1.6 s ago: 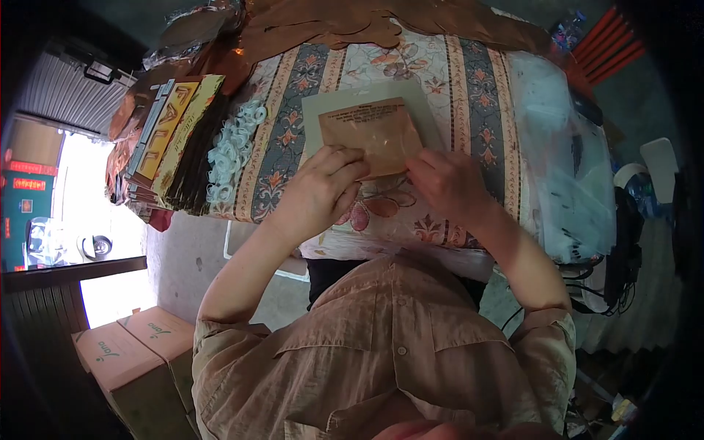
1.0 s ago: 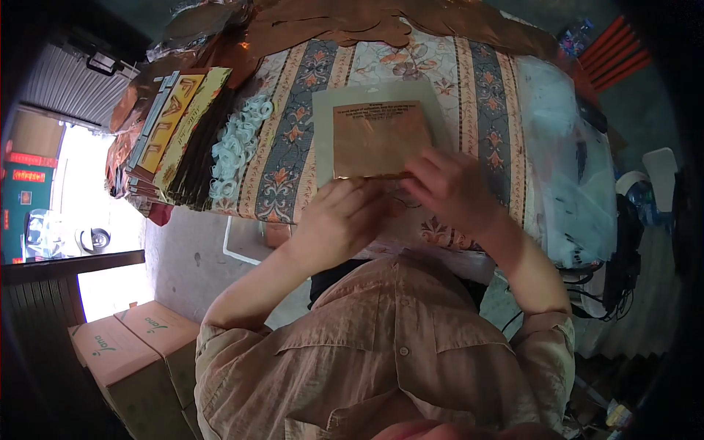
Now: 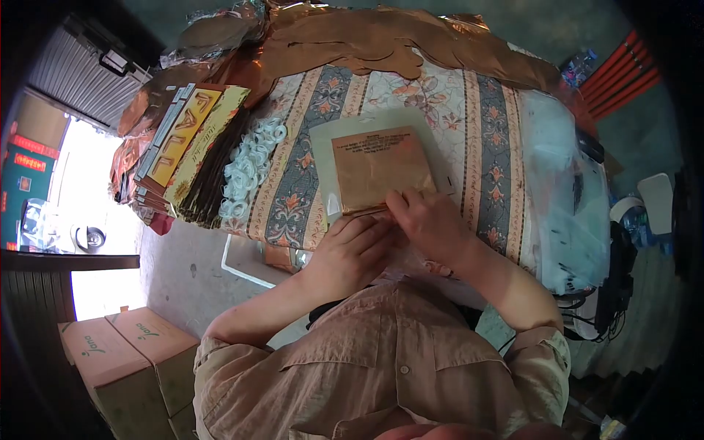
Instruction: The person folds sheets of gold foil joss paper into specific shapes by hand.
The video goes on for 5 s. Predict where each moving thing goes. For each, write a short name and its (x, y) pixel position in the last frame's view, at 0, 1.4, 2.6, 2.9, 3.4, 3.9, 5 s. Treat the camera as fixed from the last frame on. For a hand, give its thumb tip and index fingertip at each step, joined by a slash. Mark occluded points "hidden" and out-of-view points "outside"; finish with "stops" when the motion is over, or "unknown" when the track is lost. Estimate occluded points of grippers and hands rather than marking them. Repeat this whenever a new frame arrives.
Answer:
clear packet with card and folded copper foil: (381, 168) (393, 190) (391, 183) (389, 187) (390, 183) (408, 174) (425, 165)
left hand: (383, 258)/(395, 236) (377, 129)/(372, 129) (375, 247)/(385, 233) (382, 268)/(392, 254) (381, 269)/(394, 250) (418, 224)/(429, 204) (442, 199)/(440, 191)
right hand: (402, 211)/(402, 205) (415, 114)/(415, 116) (425, 226)/(431, 212) (403, 236)/(405, 231) (405, 234)/(406, 230) (550, 175)/(551, 167) (564, 169)/(563, 164)

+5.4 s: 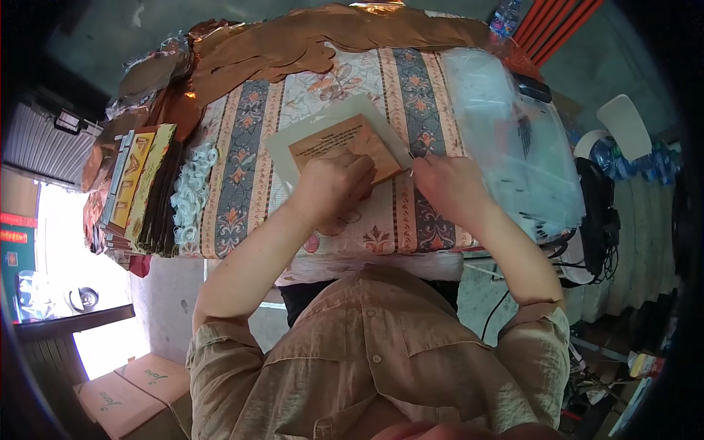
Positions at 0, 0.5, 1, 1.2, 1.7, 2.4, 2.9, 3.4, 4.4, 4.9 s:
clear packet with card and folded copper foil: (341, 151) (339, 150) (336, 153) (335, 154) (330, 161) (332, 160) (330, 160) (331, 161) (336, 191) (332, 195)
left hand: (369, 177)/(362, 173) (371, 184)/(368, 175) (370, 182)/(362, 178) (370, 187)/(362, 179) (318, 205)/(317, 189) (311, 216)/(311, 193) (314, 221)/(309, 193) (318, 223)/(311, 198) (313, 276)/(314, 247) (302, 242)/(303, 236)
right hand: (416, 180)/(422, 175) (428, 195)/(437, 187) (415, 184)/(417, 177) (409, 176)/(410, 171) (408, 174)/(405, 159) (344, 229)/(343, 216) (345, 229)/(342, 221) (353, 237)/(351, 230) (424, 250)/(416, 228) (405, 234)/(405, 221)

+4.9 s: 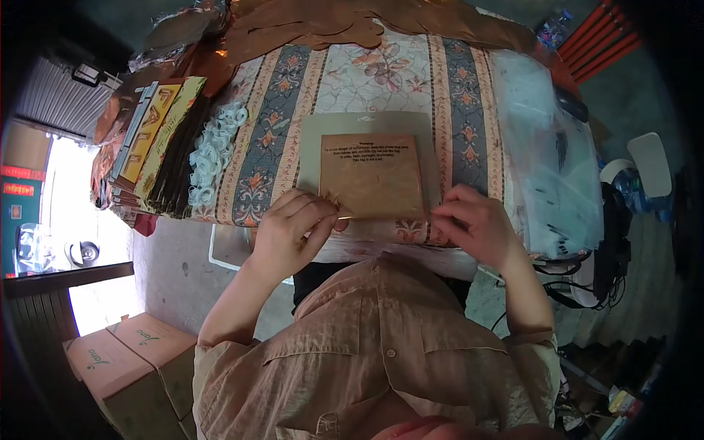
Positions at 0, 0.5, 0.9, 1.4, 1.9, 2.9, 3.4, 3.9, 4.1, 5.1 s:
clear packet with card and folded copper foil: (371, 174) (366, 169) (365, 171) (350, 195) (258, 239) (269, 242) hidden hidden hidden hidden
left hand: (332, 219)/(334, 213) (326, 206)/(327, 187) (303, 212)/(289, 195) (312, 254)/(311, 266) (241, 279)/(250, 263) (244, 217)/(245, 219) (271, 260)/(281, 255) (309, 103)/(309, 93) (311, 109)/(314, 91) (278, 79)/(266, 62)
right hand: (438, 227)/(441, 213) (432, 201)/(442, 191) (435, 199)/(441, 183) (435, 193)/(434, 166) (328, 281)/(331, 271) (372, 197)/(362, 193) (343, 72)/(340, 65) (273, 52)/(270, 44) (234, 67)/(230, 61) (246, 50)/(245, 43)

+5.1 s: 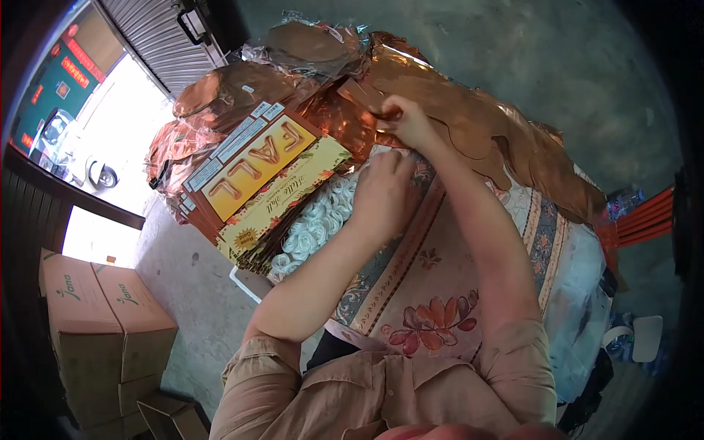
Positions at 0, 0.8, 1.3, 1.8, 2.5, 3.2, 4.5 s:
copper foil letter A: (368, 101) (365, 131) (433, 147) (516, 175) (574, 226) (462, 312) (456, 295)
left hand: (413, 191)/(410, 166) (383, 175)/(367, 139) (377, 165)/(362, 138) (380, 164)/(366, 148) (429, 225)/(425, 209) (414, 289)/(419, 268) (464, 252)/(472, 233)
right hand: (380, 122)/(382, 113) (367, 134)/(365, 132) (400, 109)/(396, 116) (614, 77)/(601, 71) unknown

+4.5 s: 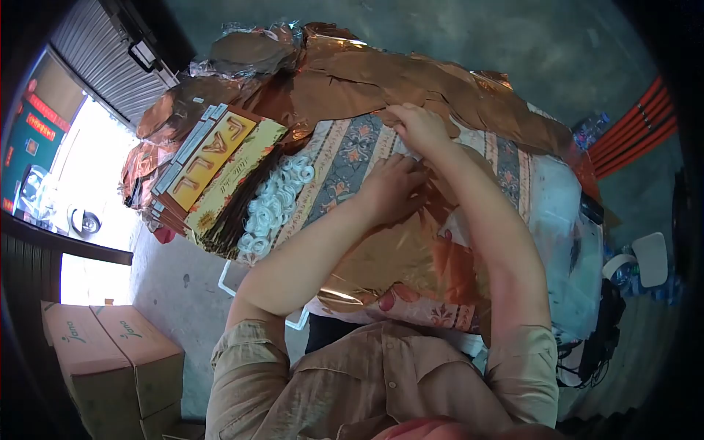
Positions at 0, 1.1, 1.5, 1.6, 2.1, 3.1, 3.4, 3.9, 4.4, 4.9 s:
copper foil letter F: (374, 88) (374, 88) (374, 88) (374, 88) (356, 86) (514, 19) (543, 31) (443, 245) (435, 230) (441, 225)
left hand: (421, 199)/(425, 180) (418, 203)/(422, 184) (420, 195)/(420, 179) (419, 194)/(417, 179) (420, 201)/(422, 183) (420, 199)/(420, 183) (415, 199)/(420, 181) (411, 202)/(417, 176) (400, 214)/(405, 185) (400, 204)/(402, 175)
right hand: (398, 127)/(396, 118) (458, 280)/(458, 271) (375, 98)/(379, 89) (364, 86)/(368, 78) (374, 77)/(383, 77) unknown

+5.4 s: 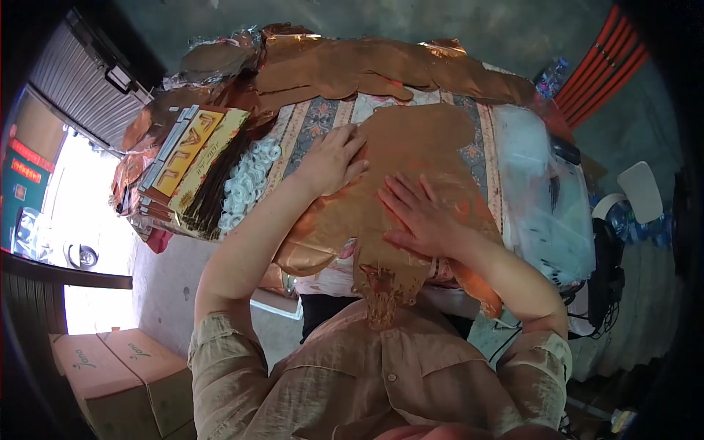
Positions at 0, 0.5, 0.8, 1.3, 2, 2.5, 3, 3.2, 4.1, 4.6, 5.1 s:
narrow copper foil letter piece: hidden hidden hidden (477, 80) (477, 80) (453, 77) (452, 74) (449, 76) (479, 69) (594, 57) (497, 124)
left hand: (365, 164)/(362, 138) (382, 160)/(382, 145) stops

